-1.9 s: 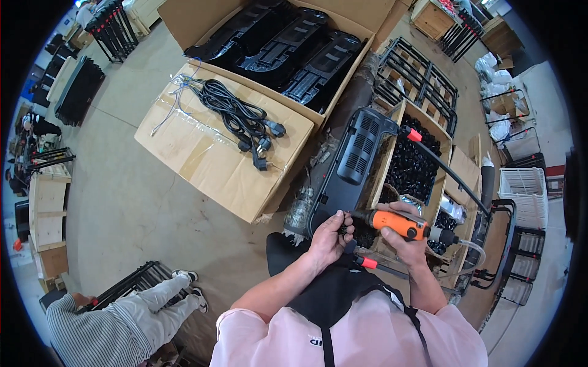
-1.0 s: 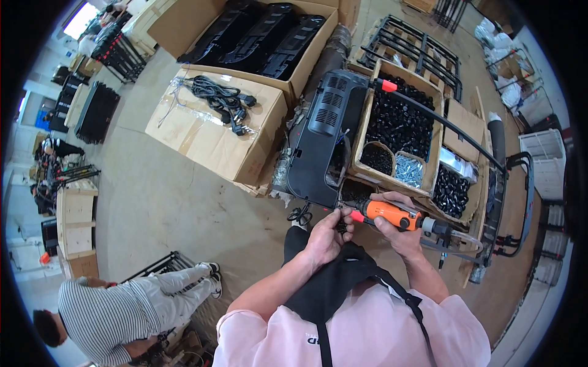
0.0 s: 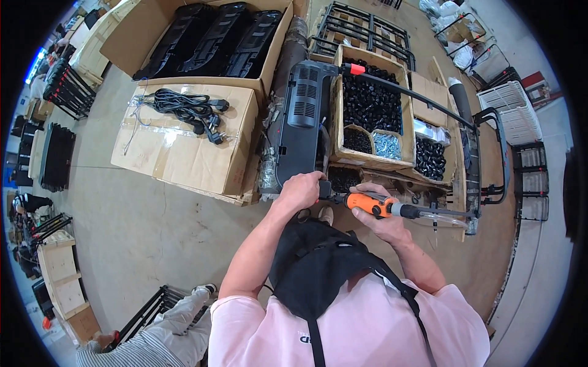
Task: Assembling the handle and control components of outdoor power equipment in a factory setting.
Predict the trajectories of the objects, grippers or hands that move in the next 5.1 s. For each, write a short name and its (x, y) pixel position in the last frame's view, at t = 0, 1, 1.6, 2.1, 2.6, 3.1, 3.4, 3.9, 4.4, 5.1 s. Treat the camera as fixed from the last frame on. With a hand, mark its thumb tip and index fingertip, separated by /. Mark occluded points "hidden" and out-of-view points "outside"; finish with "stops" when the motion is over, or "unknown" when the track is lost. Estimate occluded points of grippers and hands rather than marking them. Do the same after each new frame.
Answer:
orange pneumatic screwdriver: (374, 205) (366, 200) (353, 204) (348, 203) (330, 203) (328, 199) (339, 193) (340, 174) (327, 158) (298, 155)
handful of small black screws: hidden (306, 222) (308, 216) (314, 217) (312, 227) (310, 224) (301, 216) (297, 192) (301, 191) hidden
right hand: (356, 212)/(359, 188) (348, 208)/(348, 184) (337, 217)/(335, 189) (332, 212)/(330, 186) (317, 210)/(312, 192) (314, 208)/(309, 189) (321, 202)/(323, 176) (323, 186)/(323, 158) (310, 172)/(307, 146) (288, 169)/(281, 147)

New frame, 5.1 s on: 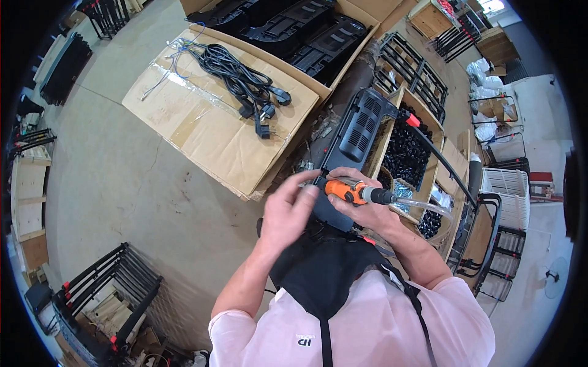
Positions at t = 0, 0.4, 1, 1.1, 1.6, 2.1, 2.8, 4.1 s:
orange pneumatic screwdriver: (349, 191) (345, 196) (351, 194) (352, 191) (346, 190) (391, 185) (440, 174) (427, 109)
handful of small black screws: hidden hidden hidden (306, 225) (300, 220) (311, 218) (376, 172) (394, 160)
left hand: (318, 193)/(317, 176) (365, 217)/(364, 191) (338, 211)/(340, 198) (300, 206)/(313, 203) (289, 207)/(304, 208) (309, 197)/(320, 199) (374, 151)/(381, 156) (399, 145)/(402, 151)
right hand: (334, 200)/(335, 175) (340, 218)/(334, 181) (333, 201)/(331, 179) (334, 198)/(331, 179) (329, 197)/(328, 177) (370, 194)/(375, 166) (428, 175)/(433, 156) (416, 108)/(418, 98)

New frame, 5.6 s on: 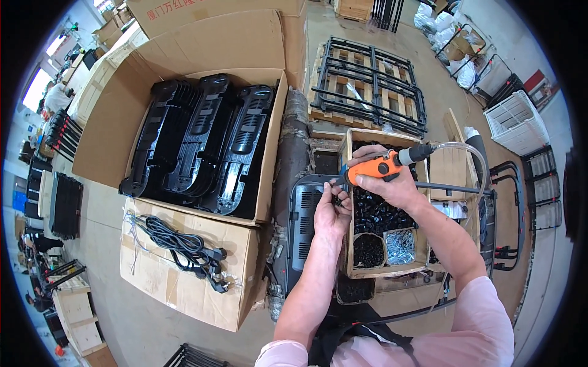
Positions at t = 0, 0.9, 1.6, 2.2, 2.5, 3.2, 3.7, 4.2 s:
orange pneumatic screwdriver: (379, 167) (340, 156) (345, 165) (335, 194) (317, 189) (302, 192) (351, 208) (471, 242)
handful of small black screws: (336, 201) (345, 227) (329, 222) (316, 218) (326, 228) (331, 278) (325, 292) hidden
left hand: (323, 184)/(332, 183) (341, 208)/(348, 206) (316, 205)/(327, 203) (298, 203)/(309, 199) (310, 213)/(323, 208) (323, 263)/(334, 262) (320, 281)/(331, 278) (355, 282)/(350, 278)
right hand: (358, 181)/(356, 156) (329, 170)/(327, 157) (333, 177)/(331, 154) (323, 207)/(320, 177) (308, 200)/(307, 173) (296, 202)/(295, 188) (329, 216)/(331, 184) (448, 243)/(451, 217)

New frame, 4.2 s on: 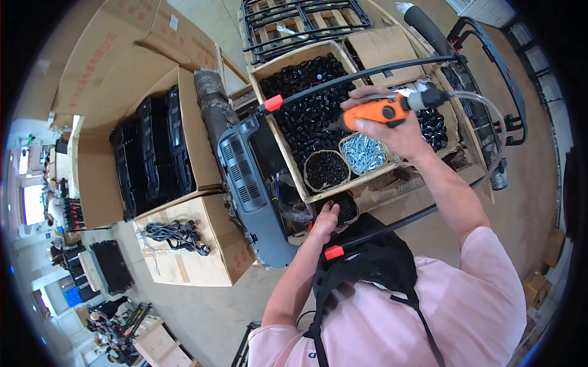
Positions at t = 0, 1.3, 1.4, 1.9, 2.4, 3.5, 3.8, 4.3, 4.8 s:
orange pneumatic screwdriver: (379, 111) (378, 120) (361, 114) stops
small black plastic clips: hidden (318, 146) (313, 163) (321, 204) (320, 209) (315, 202) (304, 208) (262, 229) (264, 228)
left hand: (335, 204)/(334, 202) (307, 139)/(321, 142) (304, 154)/(320, 159) (313, 199)/(324, 190) (315, 203)/(323, 193) (311, 199)/(320, 197) (300, 205)/(309, 203) (272, 254)/(277, 245) (267, 254)/(270, 245)
right hand: (358, 125)/(354, 96) (362, 128)/(366, 114) (349, 122)/(354, 112) (366, 154)/(365, 148) (368, 155)/(368, 154) (324, 198)/(322, 192) (309, 212)/(310, 203) (268, 232)/(263, 223) (269, 232)/(265, 223)

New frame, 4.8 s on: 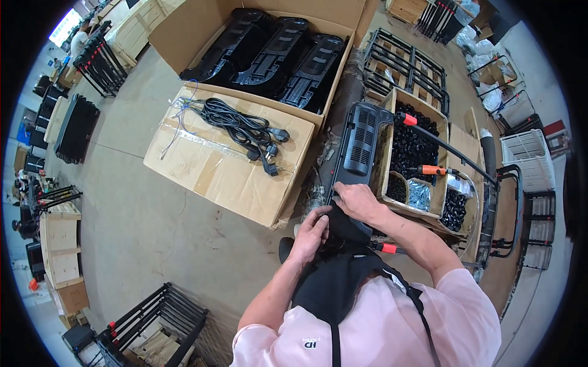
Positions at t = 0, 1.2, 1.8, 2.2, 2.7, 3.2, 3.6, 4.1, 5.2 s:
small black plastic clips: (335, 195) (355, 196) (358, 128) (350, 123) hidden hidden hidden hidden hidden
left hand: (327, 218)/(329, 213) (352, 197)/(358, 198) (347, 194)/(356, 195) (350, 207)/(359, 208) (362, 209)/(368, 211) (380, 211)/(383, 213) (382, 203)/(386, 206) (385, 181)/(384, 184) (393, 192)/(395, 192)
right hand: (338, 201)/(340, 191) (360, 198)/(357, 190) (357, 135)/(356, 126) (350, 130)/(349, 121) (391, 166)/(391, 164) (384, 185)/(380, 181) (379, 188)/(378, 187) (390, 189)/(388, 188) (416, 161)/(421, 160)

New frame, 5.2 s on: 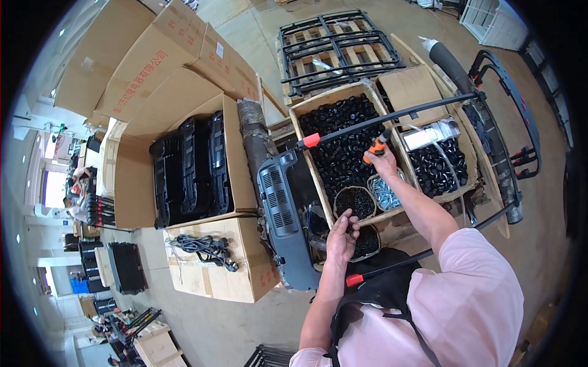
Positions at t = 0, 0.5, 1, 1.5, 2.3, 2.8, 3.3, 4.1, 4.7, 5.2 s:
orange pneumatic screwdriver: (376, 150) (366, 156) (342, 199) (324, 202) (267, 168) (263, 170) (255, 170) (253, 167) (264, 180) (275, 192)
handful of small black screws: (350, 228) (338, 235) (318, 221) (311, 220) (317, 228) (311, 229) (306, 227) (298, 225) (288, 216) (296, 217)
left hand: (344, 216)/(351, 212) (330, 223)/(335, 218) (305, 210)/(313, 207) (300, 210)/(308, 204) (304, 221)/(312, 216) (298, 219)/(307, 214) (296, 221)/(305, 218) (285, 214)/(292, 211) (274, 210)/(279, 205) (283, 211)/(289, 205)
right hand: (366, 153)/(374, 145) (358, 167)/(361, 153) (328, 211)/(328, 184) (311, 213)/(312, 186) (260, 182)/(258, 163) (256, 184)/(254, 166) (253, 185)/(249, 170) (253, 186)/(249, 170) unknown

